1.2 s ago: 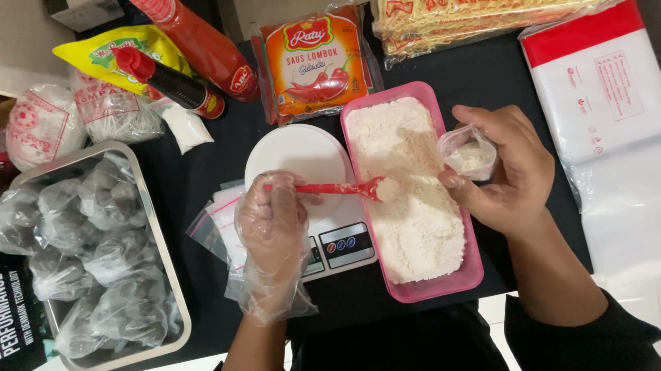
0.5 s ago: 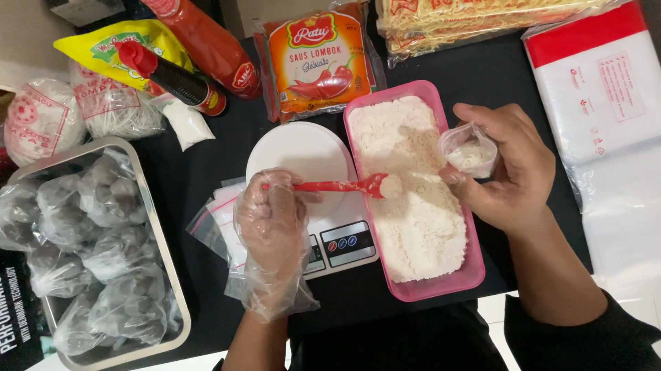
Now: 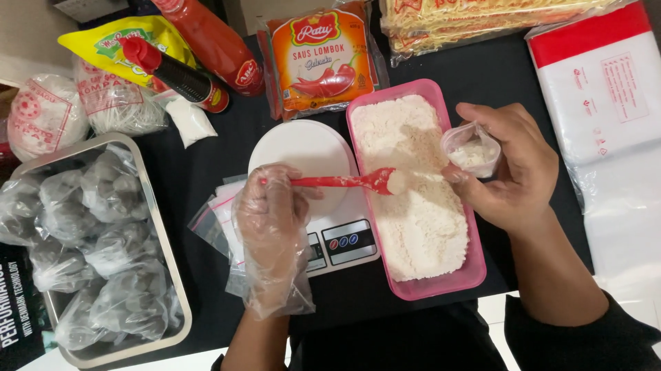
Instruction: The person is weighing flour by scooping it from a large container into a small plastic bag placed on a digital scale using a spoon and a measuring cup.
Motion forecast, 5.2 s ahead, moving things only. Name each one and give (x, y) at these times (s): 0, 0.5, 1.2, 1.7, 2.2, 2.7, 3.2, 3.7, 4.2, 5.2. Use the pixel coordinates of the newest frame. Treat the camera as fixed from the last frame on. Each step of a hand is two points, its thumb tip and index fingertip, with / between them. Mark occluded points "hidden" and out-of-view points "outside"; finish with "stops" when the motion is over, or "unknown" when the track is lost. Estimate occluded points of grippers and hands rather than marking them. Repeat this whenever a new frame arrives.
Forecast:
red plastic spoon: (339, 181) (336, 177) (402, 198) (354, 199) (345, 190) (343, 186) (342, 182) (341, 181) (335, 180) (410, 190)
small clear zip bag with flour: (472, 151) (456, 165) (454, 167) (460, 160) (461, 161) (462, 158) (461, 158) (460, 158) (460, 159) (450, 168)
left hand: (280, 172)/(299, 177) (246, 178)/(278, 180) (372, 240)/(365, 218) (308, 202)/(324, 212) (302, 183)/(317, 189) (291, 177)/(311, 179) (292, 175)/(309, 180) (288, 175)/(307, 180) (279, 175)/(299, 179) (385, 235)/(386, 208)
right hand: (442, 170)/(465, 111) (427, 190)/(443, 129) (425, 187)/(440, 130) (430, 181)/(451, 122) (433, 182)/(452, 121) (435, 179)/(456, 118) (434, 179)/(456, 119) (434, 179)/(453, 120) (432, 180)/(451, 121) (424, 204)/(438, 127)

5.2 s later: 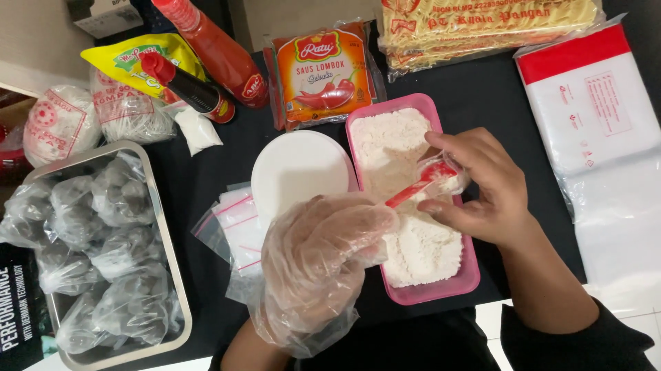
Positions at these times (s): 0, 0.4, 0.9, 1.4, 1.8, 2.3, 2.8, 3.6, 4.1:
red plastic spoon: (405, 193) (398, 196) (397, 204) (370, 204) (366, 221) (368, 211) (404, 219) (404, 219) hidden
small clear zip bag with flour: (444, 175) (435, 175) (428, 172) (437, 164) (442, 151) (436, 160) (427, 175) (426, 177) (434, 175)
left hand: (382, 235)/(383, 209) (380, 234)/(382, 213) (378, 237)/(385, 227) (293, 255)/(318, 238) (322, 220)/(335, 229) (337, 201)/(319, 165) (399, 186)/(398, 173) (406, 185)/(405, 178) (411, 188)/(412, 171)
right hand: (419, 209)/(432, 137) (456, 159)/(435, 145) (458, 163)/(454, 160) (480, 142)/(476, 141) (493, 135)/(486, 133) (479, 145)/(477, 143) (461, 164)/(459, 160) (458, 165)/(453, 164) (471, 161)/(469, 159)

